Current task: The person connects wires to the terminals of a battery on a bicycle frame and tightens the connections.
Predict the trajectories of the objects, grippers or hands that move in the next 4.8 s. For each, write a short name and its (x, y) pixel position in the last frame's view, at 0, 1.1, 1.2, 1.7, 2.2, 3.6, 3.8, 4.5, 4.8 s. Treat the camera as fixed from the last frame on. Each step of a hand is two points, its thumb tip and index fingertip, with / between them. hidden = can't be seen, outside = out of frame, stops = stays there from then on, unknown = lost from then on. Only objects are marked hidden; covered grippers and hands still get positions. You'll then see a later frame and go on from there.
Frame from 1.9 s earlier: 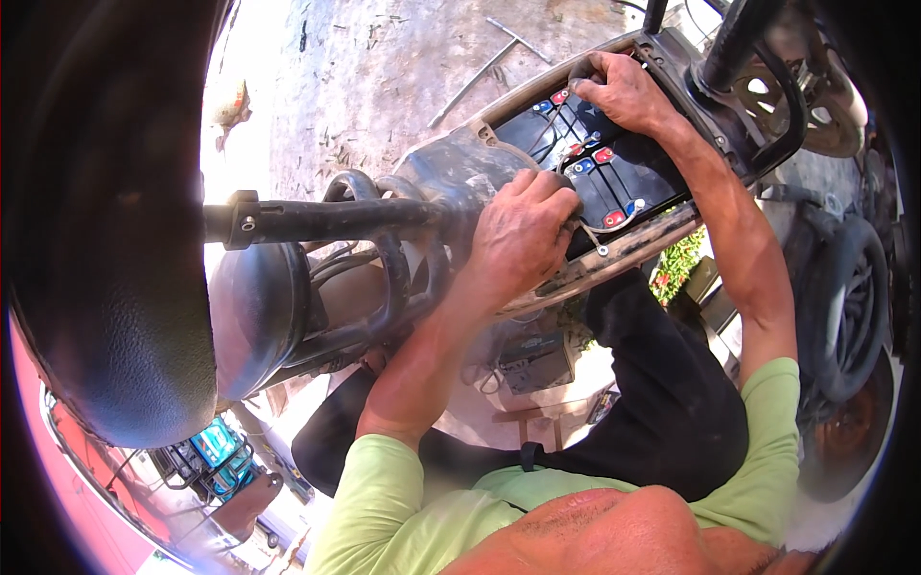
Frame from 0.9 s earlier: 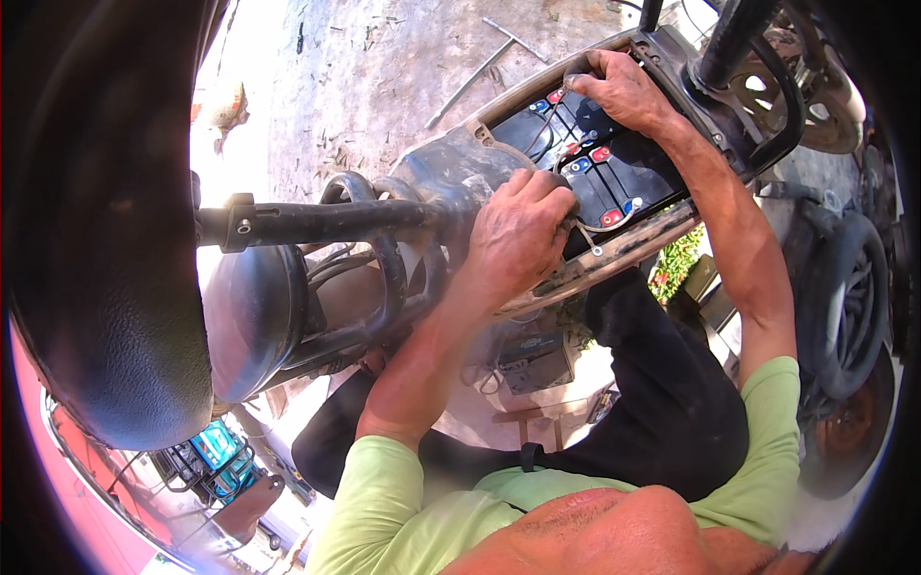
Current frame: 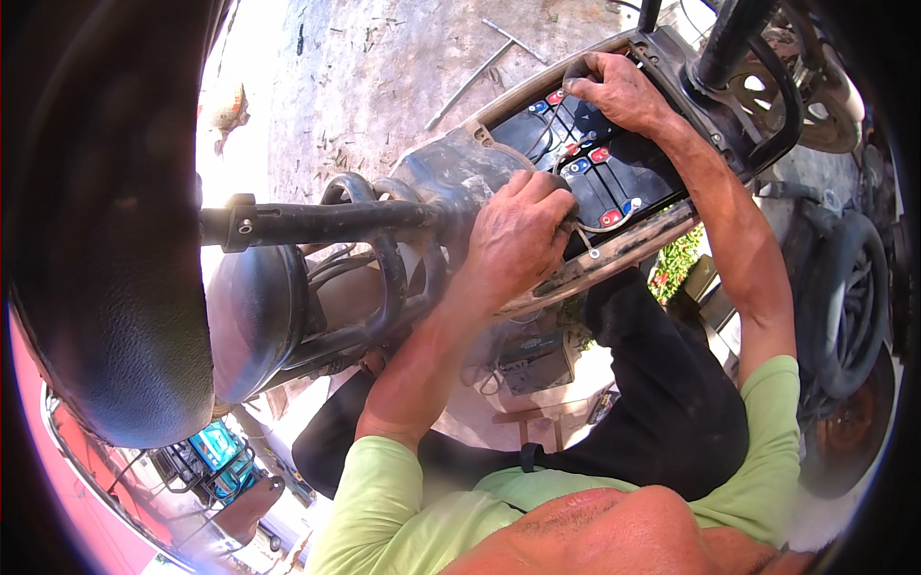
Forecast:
left hand: (563, 226)/(566, 207) (543, 160)/(538, 140) (534, 128)/(524, 107) (548, 129)/(542, 116) (540, 123)/(535, 113) (531, 115)/(525, 114) (529, 114)/(521, 114) (519, 110)/(511, 107) (518, 110)/(510, 108)
right hand: (567, 83)/(569, 77) (567, 86)/(571, 78) (564, 86)/(564, 82) (563, 93)/(558, 91) (566, 81)/(559, 77) (599, 133)/(598, 119) stops

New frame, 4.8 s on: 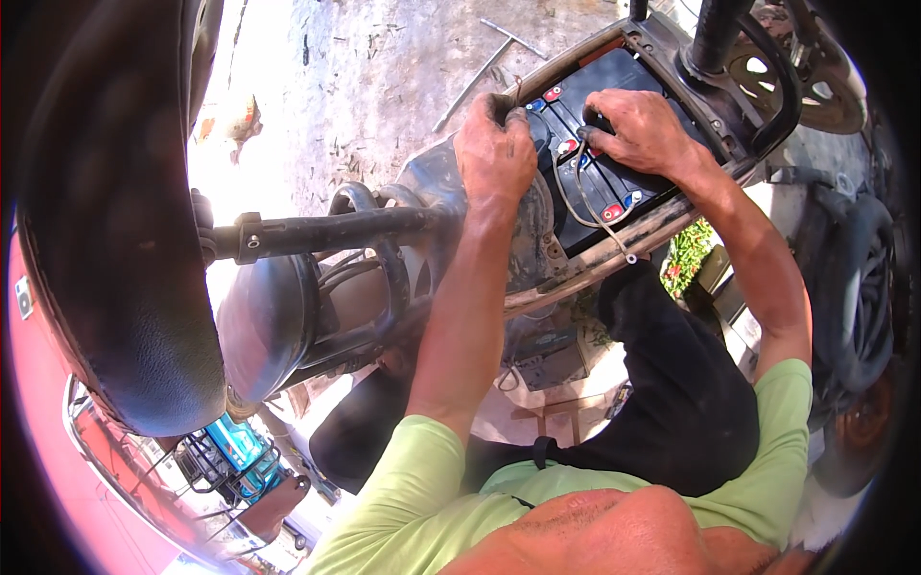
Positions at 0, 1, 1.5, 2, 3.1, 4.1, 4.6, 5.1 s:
right hand: (594, 132)/(595, 116) (599, 127)/(605, 113) (580, 113)/(572, 96) (558, 108)/(557, 91) (542, 119)/(555, 108) (528, 112)/(535, 99) stops

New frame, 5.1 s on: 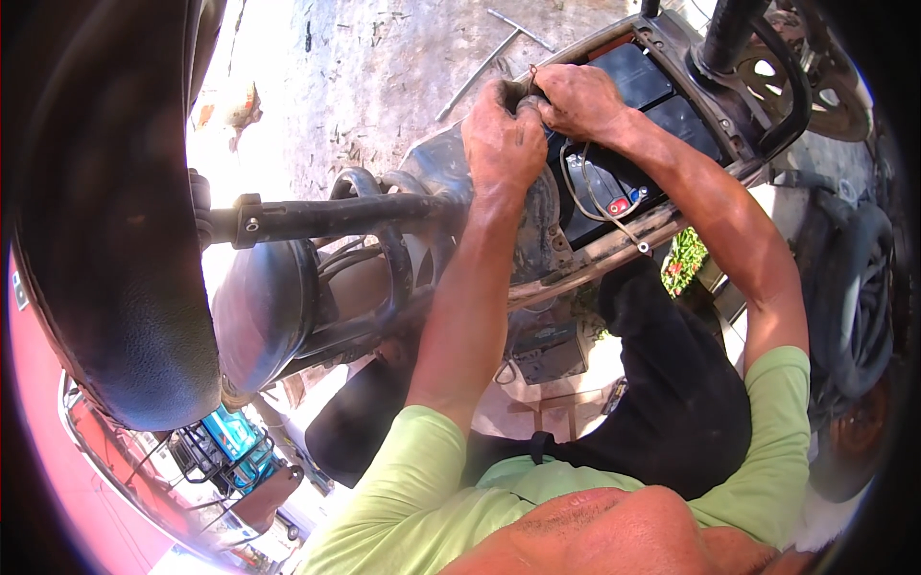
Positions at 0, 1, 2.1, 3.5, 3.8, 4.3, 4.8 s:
grey jumper wire with ring terminals: (594, 201) (594, 201) (594, 201) (594, 201) (604, 211) stops
left hand: (528, 100)/(520, 97) (527, 99)/(518, 94) (527, 100)/(518, 96) (554, 117)/(546, 102) (593, 197)/(593, 180) (591, 198)/(599, 182) (601, 192)/(604, 182)
right hand: (535, 100)/(542, 89) (535, 83)/(549, 71) (620, 195)/(635, 181) (624, 183)/(645, 174) (624, 184)/(644, 170) (627, 189)/(645, 173) (637, 190)/(644, 172)

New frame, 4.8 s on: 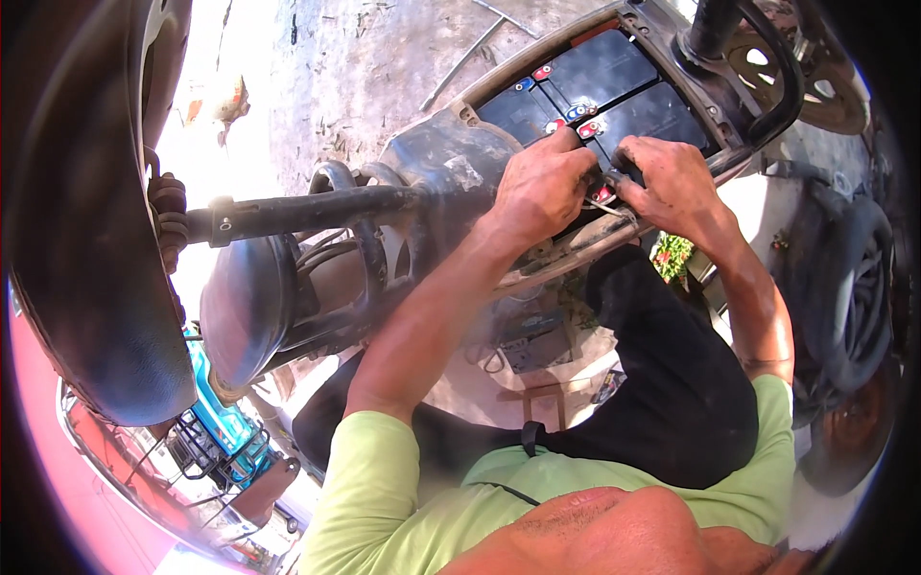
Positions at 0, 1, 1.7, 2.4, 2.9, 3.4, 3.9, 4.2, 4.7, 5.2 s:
grey jumper wire with ring terminals: (593, 203) (590, 192) (569, 170) (564, 165) (565, 157) (595, 104) (609, 98) stops
small metal terminal screw: hidden (672, 120) (682, 118) (692, 137) hidden hidden hidden hidden hidden hidden
left hand: (584, 180)/(587, 169) (583, 165)/(586, 152) (551, 125)/(541, 109) (523, 112)/(513, 100) (529, 104)/(515, 96) (536, 112)/(518, 101) (548, 137)/(534, 112) (533, 115)/(520, 102) (548, 134)/(537, 111) (551, 148)/(538, 117)
right hand: (621, 178)/(628, 160) (677, 119)/(669, 118) (688, 122)/(674, 106) (690, 120)/(675, 112) (618, 188)/(622, 168) (633, 137)/(633, 125) (637, 126)/(637, 118) stops

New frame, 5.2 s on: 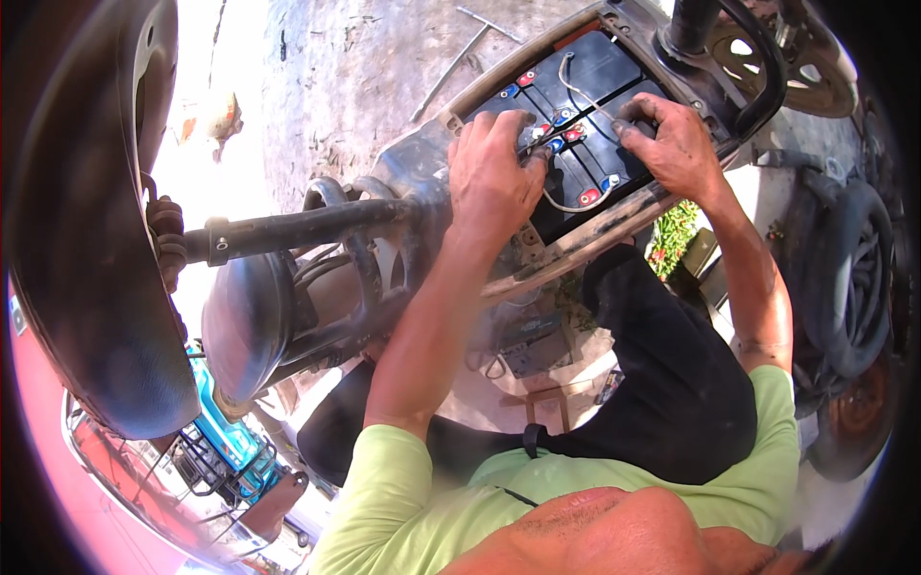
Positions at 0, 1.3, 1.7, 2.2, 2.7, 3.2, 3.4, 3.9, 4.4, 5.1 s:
grey jumper wire with ring terminals: (593, 102) (593, 106) (593, 106) (594, 105) (595, 106) (592, 105) (595, 105) (594, 105) (630, 85) (684, 59)
grey battery connecting wire: (554, 204) (553, 203) (554, 205) (554, 204) (556, 204) (553, 204) (555, 205) (555, 205) (566, 210) (613, 203)
left hand: (539, 153)/(526, 123) (530, 139)/(526, 123) (536, 134)/(524, 126) (535, 135)/(524, 121) (532, 135)/(523, 121) (531, 138)/(524, 121) (534, 135)/(522, 121) (536, 135)/(521, 124) (549, 182)/(544, 164) (565, 244)/(578, 222)
right hand: (620, 128)/(623, 119) (621, 129)/(623, 116) (621, 127)/(625, 121) (621, 127)/(626, 121) (621, 127)/(626, 121) (620, 127)/(625, 119) (622, 127)/(626, 121) (622, 127)/(626, 120) (624, 133)/(626, 118) (697, 89)/(676, 83)

